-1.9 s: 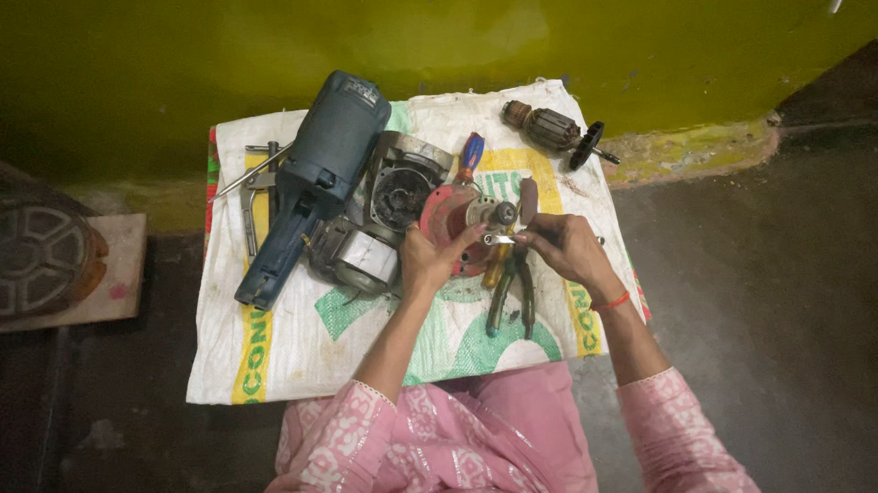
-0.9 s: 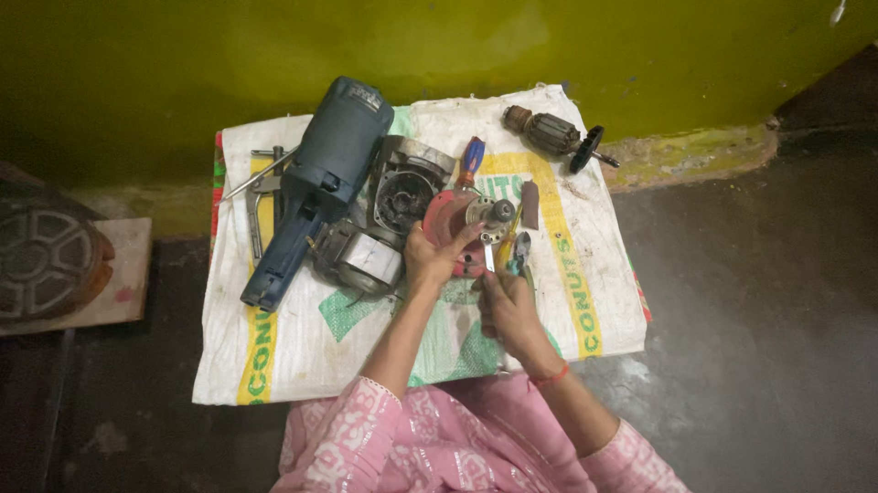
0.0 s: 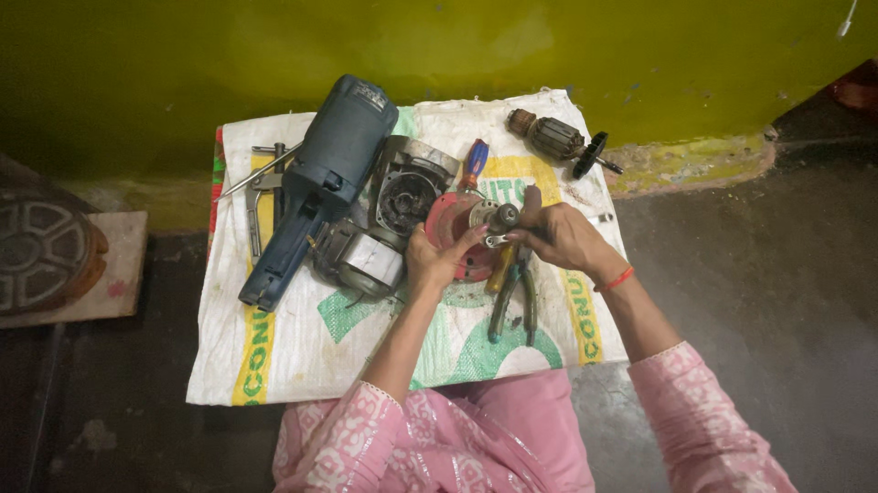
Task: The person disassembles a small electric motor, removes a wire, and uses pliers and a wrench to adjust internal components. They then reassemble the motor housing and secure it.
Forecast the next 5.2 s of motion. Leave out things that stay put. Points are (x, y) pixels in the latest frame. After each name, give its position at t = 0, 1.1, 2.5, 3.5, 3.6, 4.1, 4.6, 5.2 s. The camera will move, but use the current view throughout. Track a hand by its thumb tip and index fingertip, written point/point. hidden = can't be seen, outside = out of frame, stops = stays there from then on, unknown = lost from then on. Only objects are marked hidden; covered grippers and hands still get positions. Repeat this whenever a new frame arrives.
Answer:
silver ring wrench: (547, 230) (528, 296) (548, 263) (548, 255) (550, 252) (554, 236) (547, 237) (514, 313)
right hand: (514, 239)/(517, 234) (509, 265)/(507, 268) (511, 244)/(514, 252) (514, 250)/(515, 241) (511, 251)/(510, 237) (517, 241)/(523, 238) (516, 238)/(521, 234) (504, 268)/(492, 282)

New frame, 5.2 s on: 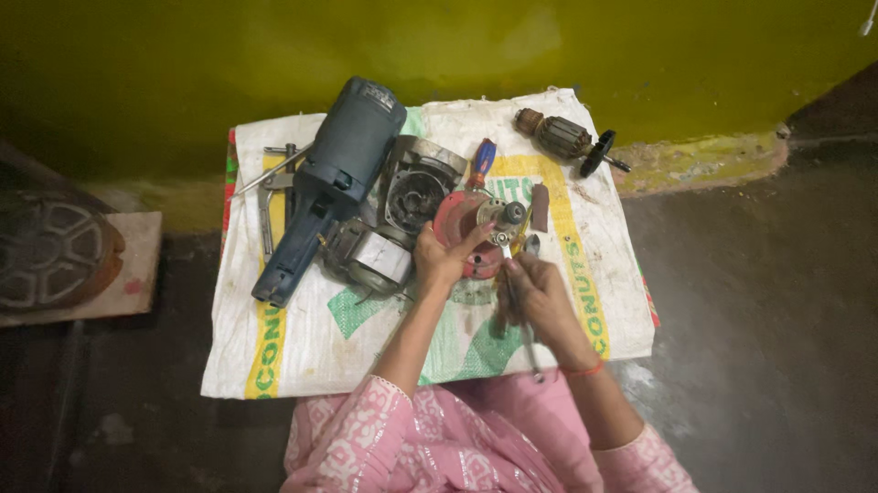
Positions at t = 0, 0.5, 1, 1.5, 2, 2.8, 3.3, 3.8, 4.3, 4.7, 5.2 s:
silver ring wrench: (520, 307) (557, 252) (554, 225) (541, 285) (488, 312) (558, 239) (552, 230) (540, 278) (519, 300) (557, 248) (555, 214)
right hand: (510, 262)/(497, 277) (521, 241)/(526, 246) (520, 232)/(523, 228) (515, 248)/(514, 255) (498, 265)/(482, 266) (521, 242)/(526, 238) (516, 237)/(520, 232) (507, 243)/(506, 235) (507, 259)/(505, 267) (523, 241)/(530, 242) (517, 231)/(533, 217)

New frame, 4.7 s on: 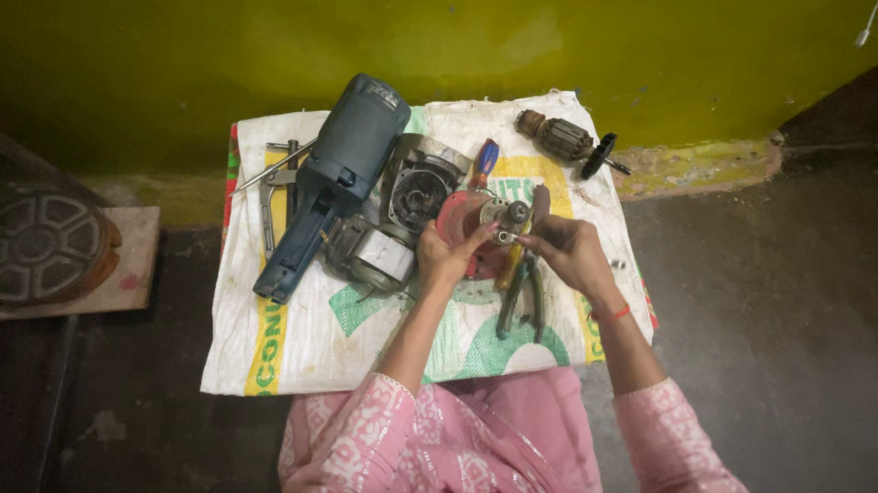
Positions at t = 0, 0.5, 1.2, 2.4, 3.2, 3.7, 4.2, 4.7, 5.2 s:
silver ring wrench: (560, 251) (559, 216) (557, 240) (560, 243) (534, 294) (538, 303) (558, 234) (560, 215) (556, 215)
right hand: (526, 243)/(533, 244) (520, 232)/(536, 218) (519, 240)/(529, 242) (524, 242)/(526, 237) (511, 253)/(515, 267) (525, 256)/(525, 270) (524, 237)/(528, 236) (523, 230)/(531, 218) (521, 229)/(525, 215)

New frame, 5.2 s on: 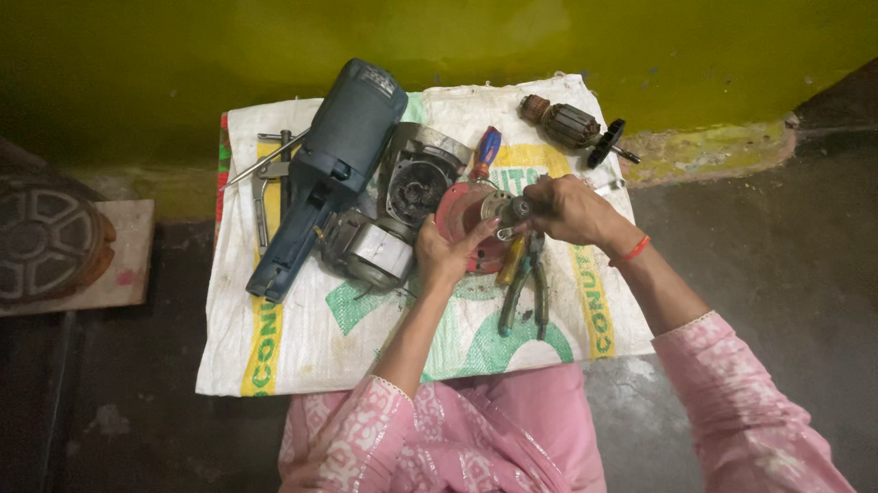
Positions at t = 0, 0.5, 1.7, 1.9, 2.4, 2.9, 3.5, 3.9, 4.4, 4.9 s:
silver ring wrench: (562, 210) (562, 253) (566, 249) (563, 233) (561, 212) (556, 262) (537, 294) (569, 248) (568, 220) (567, 219)
left hand: (496, 224)/(456, 220) (497, 226)/(455, 219) (498, 227)/(483, 206) (499, 226)/(451, 219) (498, 226)/(457, 229) (497, 227)/(455, 223) stops
right hand: (526, 223)/(530, 209) (523, 239)/(527, 238) (528, 240)/(532, 239) (528, 233)/(537, 232) (523, 234)/(541, 222) (519, 242)/(531, 245) (515, 250)/(529, 263) (527, 244)/(539, 244) (527, 235)/(526, 219) (529, 235)/(528, 218)

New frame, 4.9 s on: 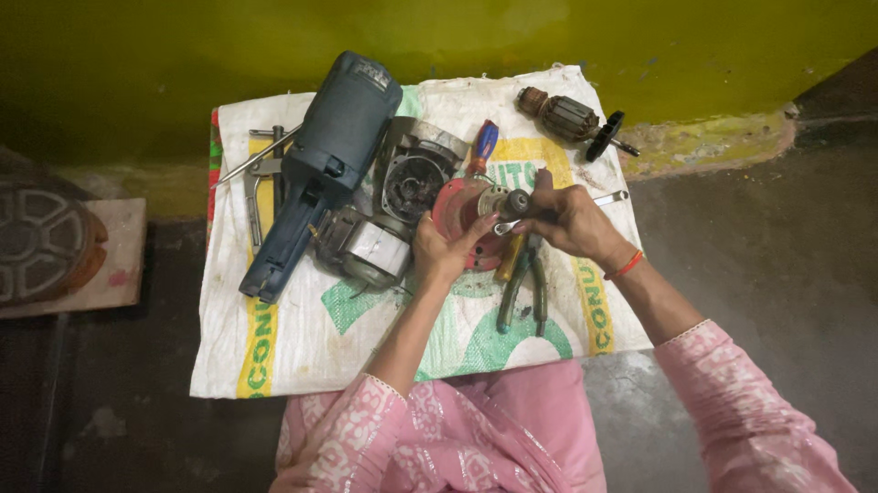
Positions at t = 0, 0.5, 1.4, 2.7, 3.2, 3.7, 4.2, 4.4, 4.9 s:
silver ring wrench: (561, 212) (524, 292) (567, 232) (523, 292) (566, 246) (563, 216) (560, 228) (556, 260) (520, 296)
right hand: (523, 230)/(522, 212) (505, 243)/(518, 259) (522, 234)/(526, 226) (503, 242)/(519, 258) (522, 237)/(534, 234) (523, 232)/(520, 216) (522, 233)/(524, 224) (513, 239)/(524, 242) (504, 246)/(514, 258)

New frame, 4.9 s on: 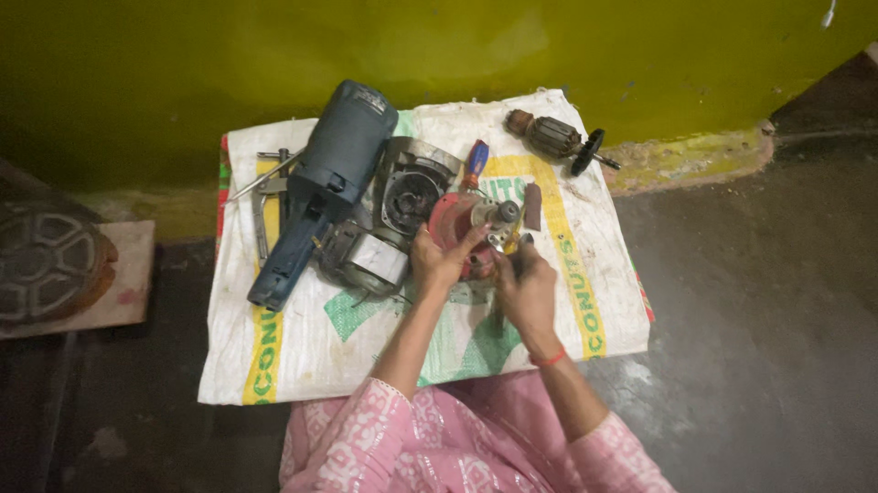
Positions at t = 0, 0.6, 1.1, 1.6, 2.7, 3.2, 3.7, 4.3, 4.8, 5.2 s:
silver ring wrench: (514, 300) (551, 269) (552, 230) (550, 224) (563, 290) (567, 248) (563, 251) (563, 252) (559, 254) (554, 244)
red flanged motor housing: (471, 233) (471, 231) (472, 230) (473, 231) (472, 234) (486, 231) (491, 239) (496, 237) (489, 245) (486, 245)
left hand: (486, 231)/(443, 221) (485, 228)/(448, 223) (486, 229)/(446, 228) (487, 230)/(447, 229) (489, 235)/(443, 235) (536, 269)/(482, 196) (517, 262)/(494, 207) (490, 270)/(480, 201) (466, 256)/(489, 218) (468, 257)/(480, 210)
right hand: (498, 252)/(508, 264) (517, 246)/(522, 250) (512, 238)/(510, 223) (515, 239)/(514, 226) (548, 249)/(556, 262) (556, 195)/(560, 194) (556, 196)/(552, 202) (554, 197)/(550, 204) (547, 198)/(547, 202) (537, 254)/(540, 250)

